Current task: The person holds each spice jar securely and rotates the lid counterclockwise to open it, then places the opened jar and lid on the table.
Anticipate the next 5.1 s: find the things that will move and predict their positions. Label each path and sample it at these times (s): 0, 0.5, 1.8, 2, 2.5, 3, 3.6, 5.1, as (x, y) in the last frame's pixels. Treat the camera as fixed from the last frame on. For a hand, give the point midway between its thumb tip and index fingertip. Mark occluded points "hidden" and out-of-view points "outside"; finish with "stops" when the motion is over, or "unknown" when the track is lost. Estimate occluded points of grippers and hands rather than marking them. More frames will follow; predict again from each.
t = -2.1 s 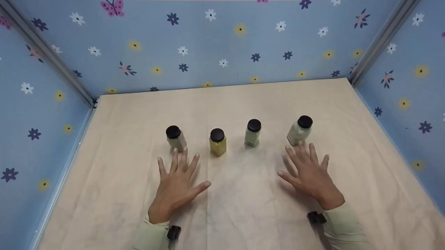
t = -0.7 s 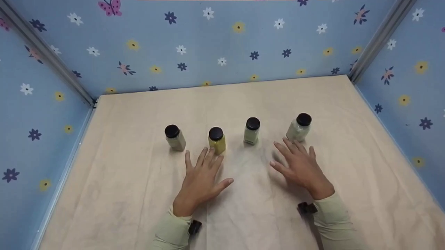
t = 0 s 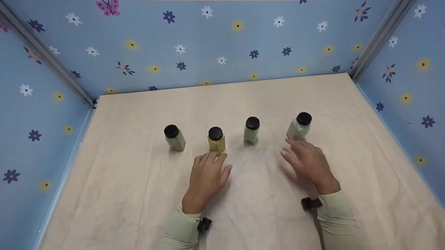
left hand: (223, 157) (234, 156) (249, 149) (250, 147) (259, 146) (277, 144) (288, 135) (296, 113)
right hand: (279, 143) (288, 140) (303, 129) (304, 128) (300, 127) stops

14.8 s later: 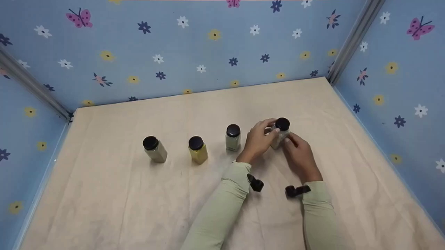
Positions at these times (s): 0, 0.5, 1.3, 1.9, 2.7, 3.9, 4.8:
black round jar lid: (282, 124) (283, 123) (282, 123) (282, 122) (277, 122) (270, 125) (269, 136)
left hand: (273, 121) (273, 120) (276, 120) (276, 118) (272, 118) (264, 121) (265, 134)

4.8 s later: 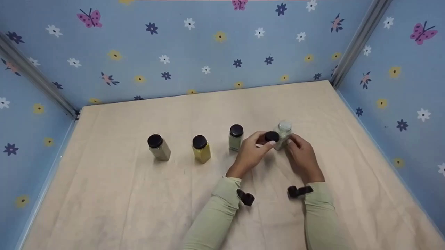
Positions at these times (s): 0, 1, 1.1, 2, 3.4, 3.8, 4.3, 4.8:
black round jar lid: (272, 136) (269, 149) (269, 149) (269, 151) (277, 159) (281, 161) (286, 163) (290, 164)
left hand: (268, 134) (264, 149) (264, 149) (267, 148) (274, 154) (278, 156) (283, 159) (286, 161)

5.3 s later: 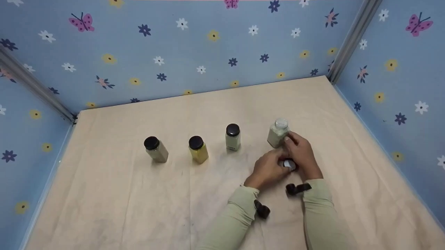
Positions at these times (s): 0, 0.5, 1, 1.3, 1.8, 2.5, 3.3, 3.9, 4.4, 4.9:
left hand: (284, 159) (275, 155) (265, 154) (257, 151) (242, 148) (232, 144) (225, 139) (224, 134) (226, 130) (226, 128)
right hand: (280, 130) (283, 131) (284, 133) (281, 135) (270, 138) (253, 141) (237, 134) stops

